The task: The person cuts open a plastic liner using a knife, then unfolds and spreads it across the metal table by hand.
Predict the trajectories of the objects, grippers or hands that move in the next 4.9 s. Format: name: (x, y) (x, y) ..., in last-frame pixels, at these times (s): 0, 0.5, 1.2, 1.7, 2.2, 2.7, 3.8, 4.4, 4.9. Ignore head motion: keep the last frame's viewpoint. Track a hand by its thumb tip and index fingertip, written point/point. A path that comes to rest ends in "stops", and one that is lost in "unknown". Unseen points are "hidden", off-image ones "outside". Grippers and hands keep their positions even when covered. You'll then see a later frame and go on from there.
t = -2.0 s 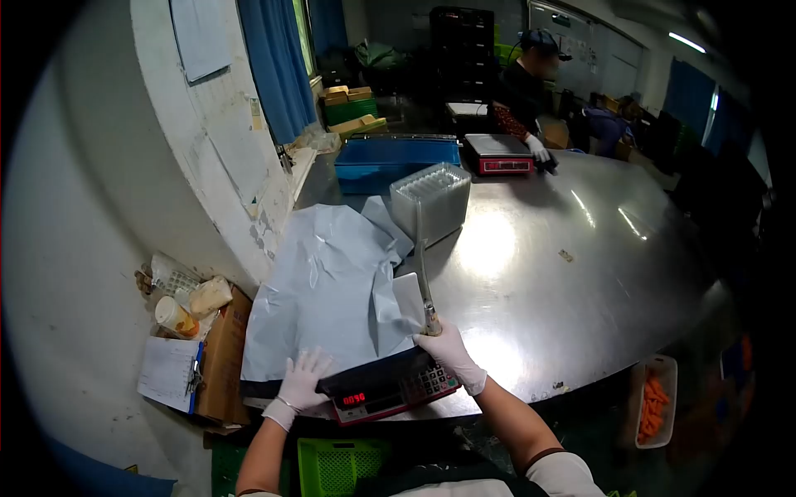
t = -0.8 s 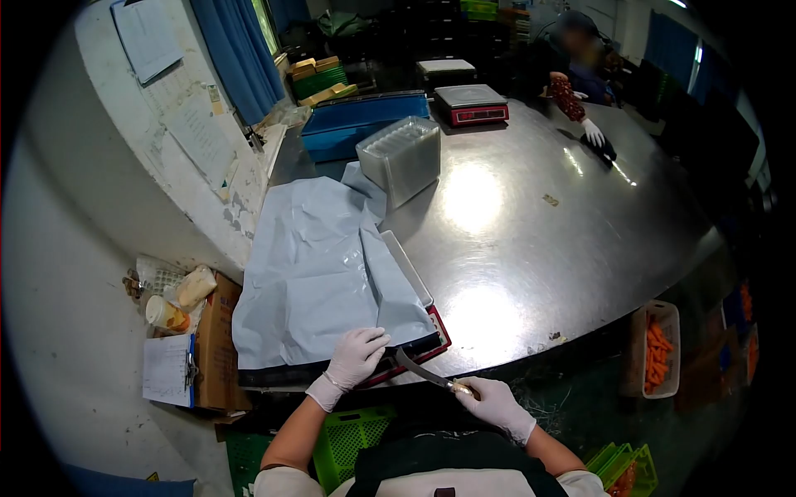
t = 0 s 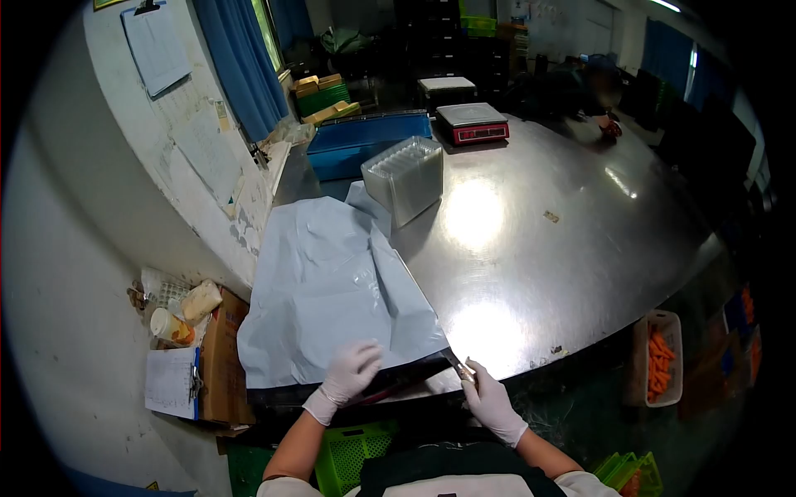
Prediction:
pale blue-grey plastic liner: (333, 298) (339, 295) (337, 322) (347, 313) (358, 315) (359, 314) (367, 315) stops
curved knife with wooden handle: (464, 370) (463, 362) (468, 377) (473, 378) (475, 383) (474, 377) (478, 380) (479, 382) (475, 386)
left hand: (377, 362)/(379, 350) (268, 352)/(241, 359) (225, 384)/(219, 384) (435, 369)/(447, 368) (447, 371)/(449, 370) (449, 367)/(453, 367) (449, 371)/(454, 372) (449, 374)/(453, 375) (448, 376)/(452, 378)
right hand: (465, 382)/(468, 364) (468, 380)/(484, 351) (474, 401)/(476, 382) (483, 400)/(484, 381) (484, 404)/(484, 385) (481, 391)/(478, 374) (487, 392)/(483, 378) (487, 393)/(484, 377) (481, 398)/(479, 381)

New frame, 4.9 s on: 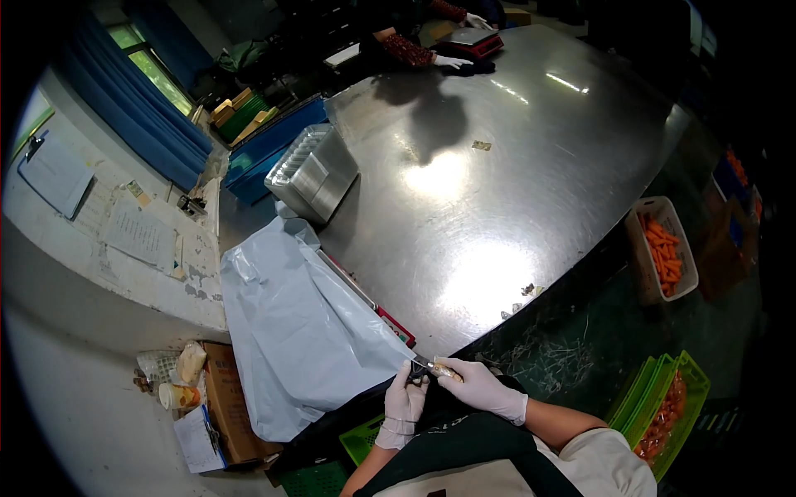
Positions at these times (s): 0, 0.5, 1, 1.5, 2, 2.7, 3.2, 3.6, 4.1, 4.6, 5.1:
pale blue-grey plastic liner: (302, 332) (301, 333) (302, 332) (305, 318) (307, 315) (313, 322) (290, 342) (280, 332) (303, 328) (294, 306) (305, 308)
curved knife with wooden handle: (432, 367) (431, 365) (439, 365) (436, 367) (430, 358) (431, 358) (407, 368) (413, 369) (413, 369) (428, 363) (433, 370)
left hand: (404, 362)/(410, 362) (405, 363)/(413, 364) (407, 366)/(416, 366) (303, 317)/(304, 311) (234, 349)/(226, 357) (252, 365)/(243, 370) (198, 383)/(196, 386) (249, 326)/(247, 322) (288, 249)/(283, 248) (332, 281)/(317, 263) (411, 381)/(398, 340)
right hand: (441, 378)/(436, 360) (440, 375)/(437, 357) (452, 380)/(447, 360) (450, 383)/(445, 359) (441, 374)/(433, 351) (436, 375)/(437, 353) (417, 386)/(416, 365) (417, 384)/(416, 361) (420, 390)/(417, 365) (435, 384)/(436, 359) (442, 391)/(440, 362)

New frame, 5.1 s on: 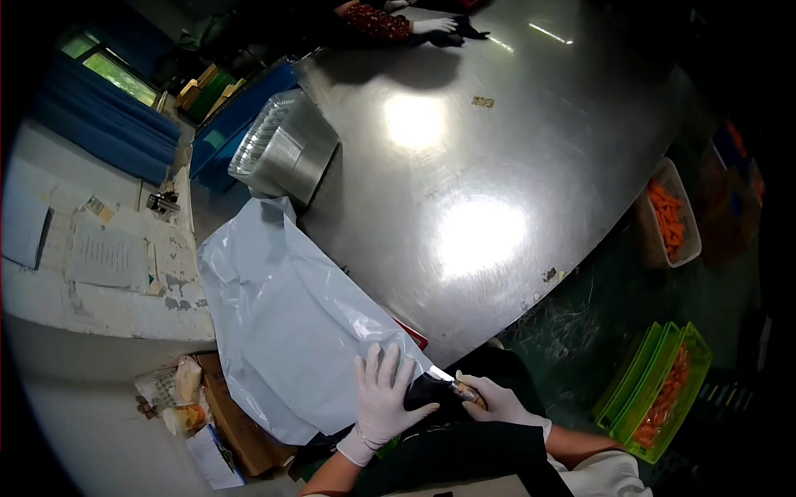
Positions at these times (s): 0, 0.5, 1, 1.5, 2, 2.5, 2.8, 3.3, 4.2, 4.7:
curved knife with wooden handle: (453, 383) (454, 374) (466, 369) (447, 372) (435, 360) (446, 359) (439, 351) (420, 336) (408, 327) (410, 327)
left hand: (430, 399)/(411, 357) (408, 398)/(419, 368) (399, 399)/(413, 370) (405, 407)/(423, 377) (404, 407)/(422, 376) (399, 408)/(416, 375) (399, 410)/(417, 378) (400, 413)/(417, 382) (409, 421)/(418, 394) (382, 328)/(339, 284)
right hand: (465, 405)/(461, 373) (467, 392)/(461, 366) (488, 385)/(478, 363) (459, 384)/(452, 362) (444, 370)/(439, 347) (463, 374)/(457, 353) (454, 363)/(446, 346) (436, 347)/(429, 330) (418, 337)/(413, 318) (421, 341)/(418, 320)

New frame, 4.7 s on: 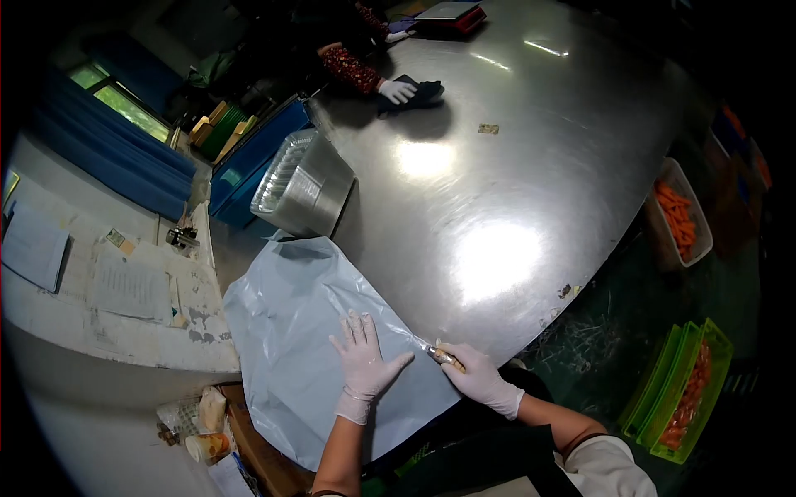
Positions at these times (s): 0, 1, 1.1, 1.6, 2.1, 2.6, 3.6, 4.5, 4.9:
curved knife with wooden handle: (434, 352) (458, 346) (460, 346) (445, 341) (450, 336) (453, 319) (423, 357) (449, 350) (460, 362)
right hand: (445, 364)/(441, 345) (486, 356)/(477, 344) (486, 354)/(476, 343) (469, 350)/(457, 337) (473, 344)/(462, 331) (483, 318)/(471, 311) (449, 379)/(454, 370) (468, 385)/(471, 366) (502, 374)/(494, 358)

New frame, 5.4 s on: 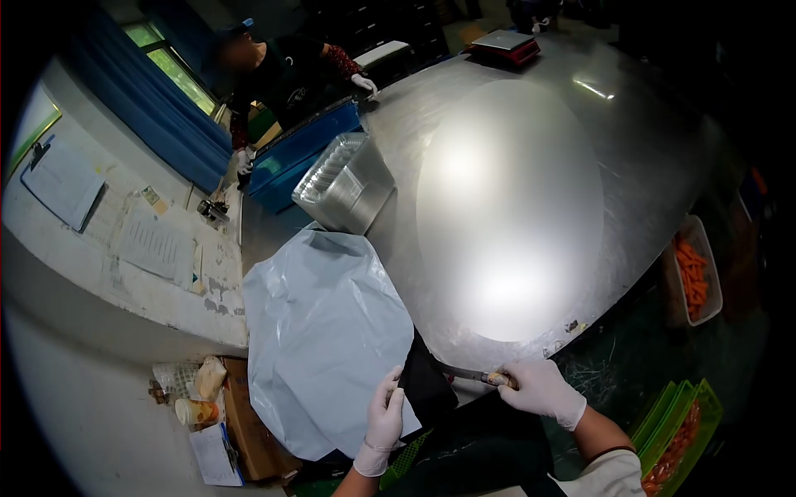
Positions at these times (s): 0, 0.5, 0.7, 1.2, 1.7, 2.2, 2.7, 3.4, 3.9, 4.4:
curved knife with wooden handle: (473, 375) (449, 355) (438, 344) (432, 346) (424, 328) (416, 312) (416, 300) (402, 269) (412, 278) (418, 296)
left hand: (401, 390)/(403, 384) (426, 396)/(422, 391) (430, 394)/(426, 388) (410, 337)/(383, 307) (413, 339)/(383, 309) (416, 340)/(385, 309) (416, 342)/(385, 310) (422, 366)/(395, 331) (397, 322)/(374, 293) (417, 301)/(371, 269)
right hand: (502, 388)/(502, 379) (469, 369)/(466, 355) (452, 363)/(449, 341) (440, 365)/(438, 345) (433, 341)/(431, 329) (424, 324)/(425, 313) (429, 313)/(428, 301) (412, 280)/(412, 268) (426, 294)/(424, 284) (427, 315)/(427, 294)

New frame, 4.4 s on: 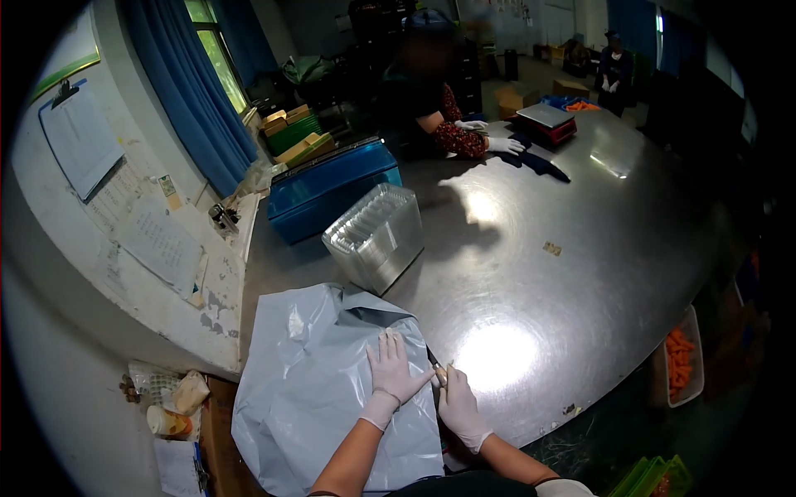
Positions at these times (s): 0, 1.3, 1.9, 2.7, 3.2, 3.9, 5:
pale blue-grey plastic liner: (333, 390) (339, 394) (341, 394) (343, 395) (342, 394) (340, 396) (348, 372)
curved knife with wooden handle: (438, 368) (454, 362) (447, 355) (447, 354) (439, 347) (448, 335) (449, 350)
left hand: (434, 371)/(394, 332) (433, 381)/(408, 346) (434, 382)/(408, 346) (426, 378)/(410, 350) (423, 376)/(419, 349) (432, 385)/(426, 354) (385, 311)/(392, 308)
right hand: (444, 387)/(447, 367) (470, 375)/(466, 363) (461, 370)/(460, 358) (457, 363)/(460, 358) (452, 360)/(453, 351) (461, 340)/(462, 335) (460, 366)/(461, 355)

